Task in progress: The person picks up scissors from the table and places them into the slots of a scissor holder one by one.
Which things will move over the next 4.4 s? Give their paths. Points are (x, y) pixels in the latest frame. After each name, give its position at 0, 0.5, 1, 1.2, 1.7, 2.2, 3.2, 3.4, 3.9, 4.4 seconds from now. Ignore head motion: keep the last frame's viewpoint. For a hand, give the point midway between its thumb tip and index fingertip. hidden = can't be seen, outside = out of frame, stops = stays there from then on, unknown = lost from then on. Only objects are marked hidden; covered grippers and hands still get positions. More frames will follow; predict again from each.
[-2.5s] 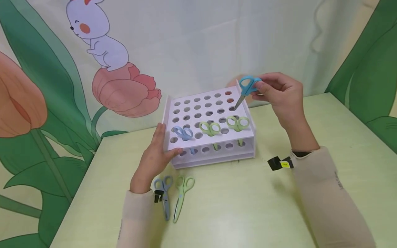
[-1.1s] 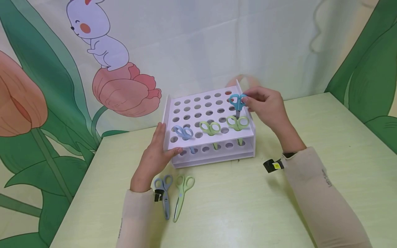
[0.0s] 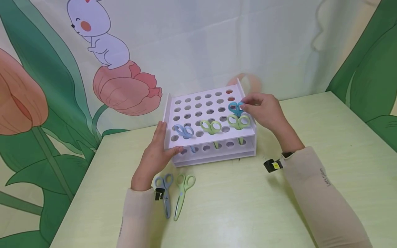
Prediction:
right hand: (239, 106) (237, 108) (236, 108) (237, 107) (236, 106) (236, 107) (240, 102) (239, 97) (216, 114) (206, 127)

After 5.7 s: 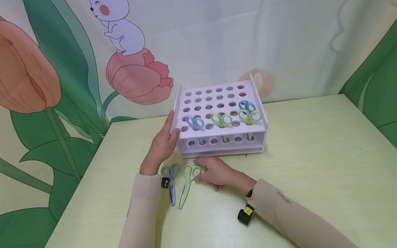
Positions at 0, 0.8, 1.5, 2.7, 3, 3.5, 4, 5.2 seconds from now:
light green scissors: (188, 183) (186, 184) (191, 170) (191, 161) (194, 150) (220, 130) (240, 103) (222, 105)
right hand: (194, 167) (195, 174) (198, 155) (197, 150) (203, 138) (224, 111) (245, 82) (226, 96)

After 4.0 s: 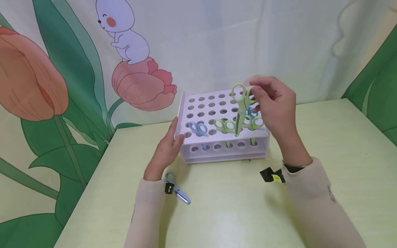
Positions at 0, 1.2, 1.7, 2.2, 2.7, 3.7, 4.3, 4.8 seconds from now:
light green scissors: (242, 108) (225, 111) (224, 112) stops
right hand: (247, 88) (229, 102) (226, 105) (223, 110) (223, 112) (247, 108) (248, 119) (247, 120)

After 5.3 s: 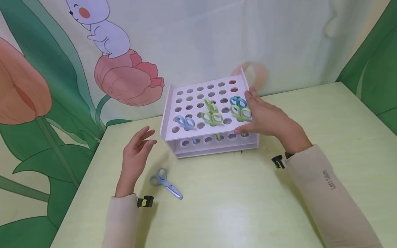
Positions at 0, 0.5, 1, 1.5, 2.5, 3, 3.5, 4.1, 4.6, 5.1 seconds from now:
light blue scissors: (167, 184) (167, 184) (166, 184) (166, 173) (154, 170) (159, 169) (157, 168) (159, 154) (159, 139) (157, 125)
left hand: (157, 133) (158, 163) (161, 176) (159, 171) (148, 156) (149, 155) (149, 154) (149, 141) (148, 128) (145, 116)

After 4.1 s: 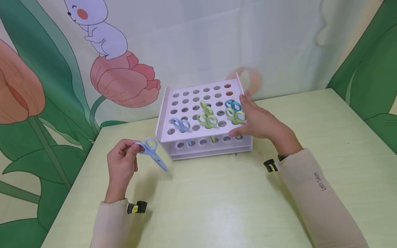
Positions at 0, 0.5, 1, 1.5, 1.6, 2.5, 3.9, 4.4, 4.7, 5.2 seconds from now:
light blue scissors: (154, 155) (155, 139) (153, 126) (152, 115) (153, 114) (166, 108) (179, 115) (181, 117) stops
left hand: (144, 142) (143, 129) (141, 117) (142, 107) (143, 106) (155, 99) (173, 111) (175, 114) (177, 114) (175, 110)

